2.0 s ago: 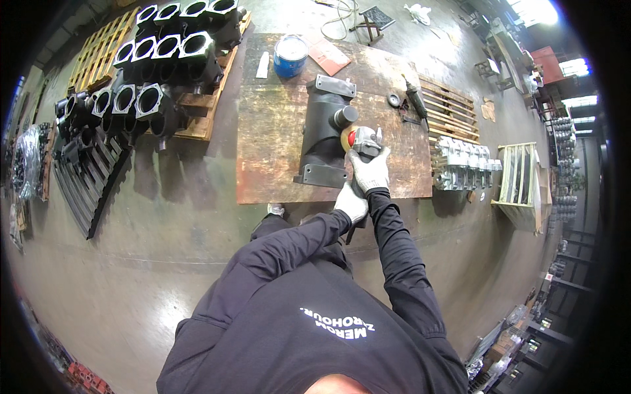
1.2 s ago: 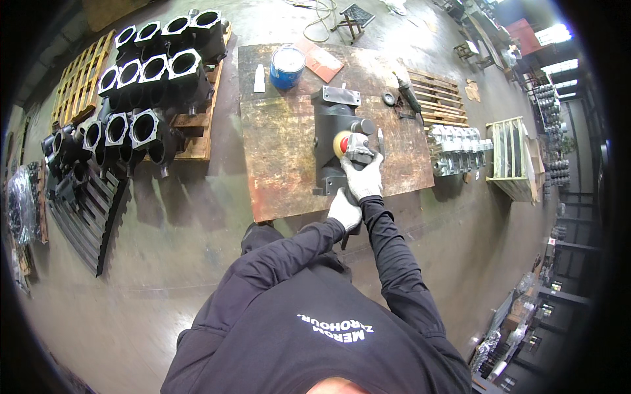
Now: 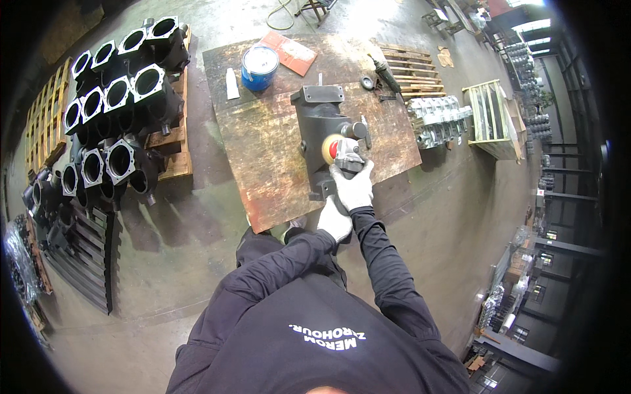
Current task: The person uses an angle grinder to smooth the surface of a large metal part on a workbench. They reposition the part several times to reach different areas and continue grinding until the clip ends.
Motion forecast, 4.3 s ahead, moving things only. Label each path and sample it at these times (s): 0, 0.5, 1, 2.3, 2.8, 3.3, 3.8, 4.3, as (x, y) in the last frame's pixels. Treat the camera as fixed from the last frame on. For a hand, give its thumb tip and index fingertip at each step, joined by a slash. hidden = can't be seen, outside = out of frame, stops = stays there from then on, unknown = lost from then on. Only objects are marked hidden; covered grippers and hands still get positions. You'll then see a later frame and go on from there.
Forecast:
angle grinder with red wire cup brush: (348, 162) (353, 166) (367, 166) (365, 119) (365, 121) (354, 117) (353, 122) (359, 118)
left hand: (352, 207)/(347, 195) (358, 209)/(348, 198) (372, 211)/(358, 195) (386, 154)/(379, 146) (378, 146)/(378, 137) (364, 142)/(362, 128) (372, 142)/(365, 135) (380, 137)/(369, 132)
right hand: (333, 169)/(362, 157) (338, 172)/(366, 161) (354, 172)/(381, 165) (359, 131)/(375, 110) (370, 142)/(375, 107) (373, 130)/(365, 98) (376, 135)/(366, 103) (378, 134)/(372, 101)

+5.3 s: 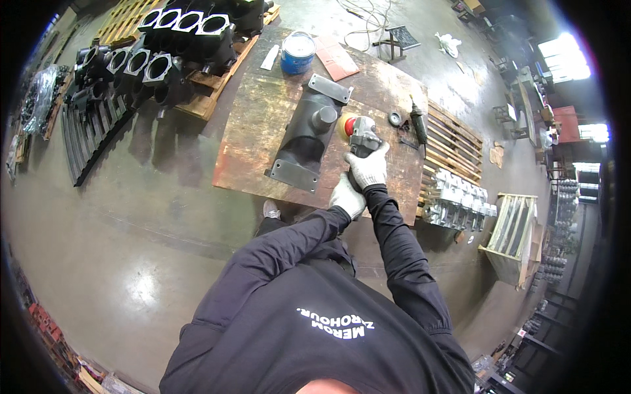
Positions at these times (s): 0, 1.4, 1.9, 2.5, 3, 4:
angle grinder with red wire cup brush: (364, 144) (359, 147) (350, 155) (345, 164) (332, 164) (316, 163)
left hand: (366, 189)/(350, 176) (342, 195)/(337, 180) (331, 200)/(329, 184) (312, 204)/(314, 189) (291, 194)/(294, 182) (262, 176)/(274, 170)
right hand: (348, 155)/(382, 142) (343, 143)/(372, 149) (333, 146)/(366, 157) (327, 148)/(362, 177) (319, 148)/(346, 179) (310, 140)/(325, 174)

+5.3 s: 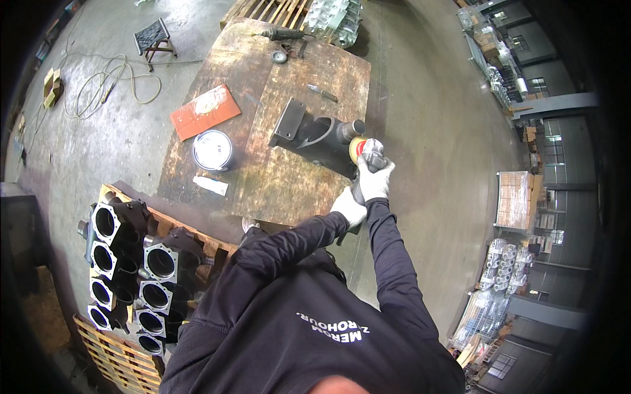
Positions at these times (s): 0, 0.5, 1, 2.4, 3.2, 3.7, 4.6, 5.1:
angle grinder with red wire cup brush: (373, 160) (358, 157) (345, 142) (346, 129) (351, 122) (369, 116) (353, 134) (356, 147)
left hand: (364, 206)/(354, 195) (357, 206)/(342, 193) (350, 189)/(336, 178) (350, 177)/(335, 166) (352, 169)/(338, 157) (368, 166)/(351, 153) (357, 184)/(341, 171) (363, 196)/(343, 184)
right hand: (360, 159)/(383, 159) (341, 159)/(369, 155) (329, 146)/(356, 141) (331, 130)/(359, 124) (337, 122)/(363, 120) (354, 114)/(380, 112) (338, 138)/(363, 132) (340, 151)/(369, 142)

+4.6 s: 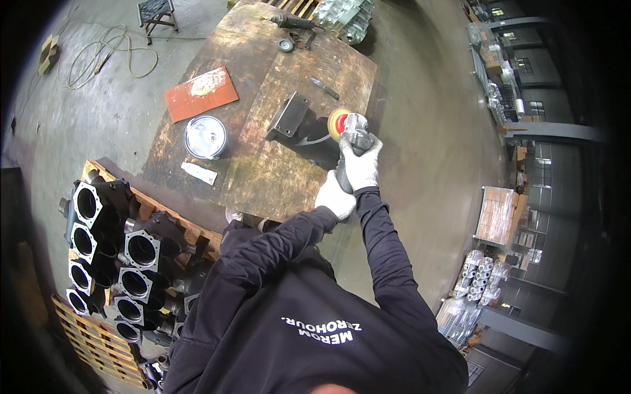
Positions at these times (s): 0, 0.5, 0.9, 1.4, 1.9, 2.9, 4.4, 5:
angle grinder with red wire cup brush: (357, 139) (358, 152) (377, 165) (374, 149) (353, 163) (413, 206) (375, 68) (351, 78)
left hand: (354, 191)/(338, 174) (359, 203)/(339, 187) (370, 212)/(359, 196) (372, 197)/(358, 184) (354, 212)/(338, 196) (410, 240)/(394, 222) (343, 136)/(341, 138) (342, 140)/(337, 146)
right hand: (341, 141)/(366, 137) (343, 155)/(371, 149) (363, 165)/(392, 161) (360, 151)/(388, 146) (338, 164)/(368, 158) (400, 210)/(418, 206) (373, 79)/(377, 59) (355, 87)/(350, 70)

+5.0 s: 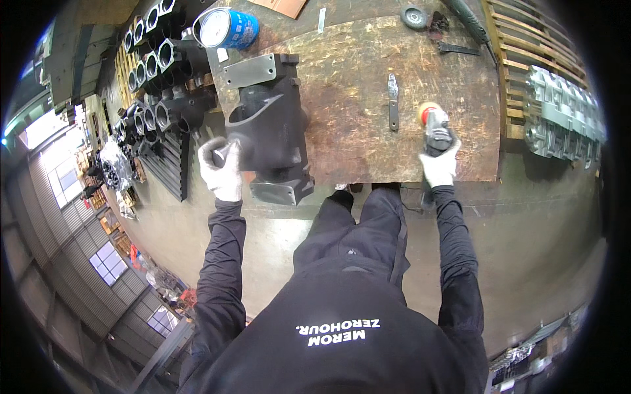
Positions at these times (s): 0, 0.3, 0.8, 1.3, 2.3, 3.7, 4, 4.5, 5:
angle grinder with red wire cup brush: (437, 138) (389, 130) (346, 111) (332, 90) (329, 90) (350, 121) (348, 166) (330, 173) (328, 172)
left hand: (234, 144)/(218, 140) (372, 214)/(354, 181) (355, 165)/(338, 152) (349, 143)/(329, 135) (346, 144)/(328, 138) (358, 176)/(340, 165) (352, 214)/(336, 201) (335, 214)/(317, 203) (327, 214)/(310, 203)
right hand: (423, 149)/(450, 131) (371, 147)/(404, 119) (327, 124)/(370, 105) (318, 95)/(346, 85) (316, 96)/(346, 85) (336, 128)/(367, 118) (335, 174)/(361, 162) (320, 179)/(343, 169) (316, 178)/(340, 169)

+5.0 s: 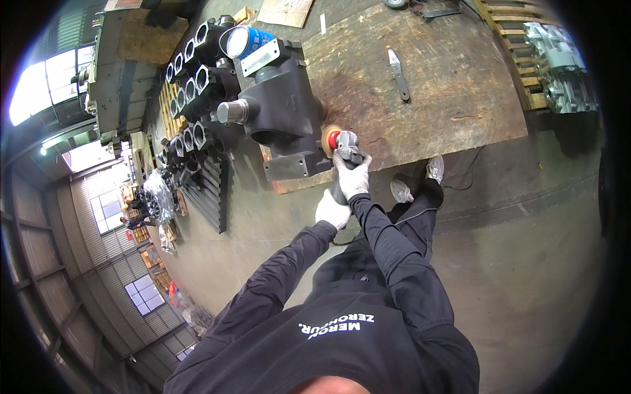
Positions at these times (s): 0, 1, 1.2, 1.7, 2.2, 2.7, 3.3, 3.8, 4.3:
angle grinder with red wire cup brush: (348, 156) (347, 152) (348, 152) (376, 152) (482, 139) (479, 115) (477, 136) (490, 90) (467, 75)
dark flanged metal casting: (280, 108) (280, 108) (280, 108) (280, 108) (282, 106) (287, 114) (287, 127) (287, 127) (286, 133)
left hand: (351, 203)/(334, 194) (350, 201)/(333, 192) (352, 201)/(334, 192) (381, 205)/(362, 190) (245, 95)/(234, 103) (265, 128)/(257, 131) (239, 167)/(237, 166) (225, 159)/(229, 151) (225, 164)/(225, 158)
right hand: (333, 157)/(361, 153) (333, 155)/(363, 150) (334, 155)/(362, 151) (356, 165)/(400, 149) (465, 131)/(505, 132) (459, 104)/(496, 105) (463, 129)/(504, 129) (473, 98)/(509, 93) (462, 96)/(477, 66)

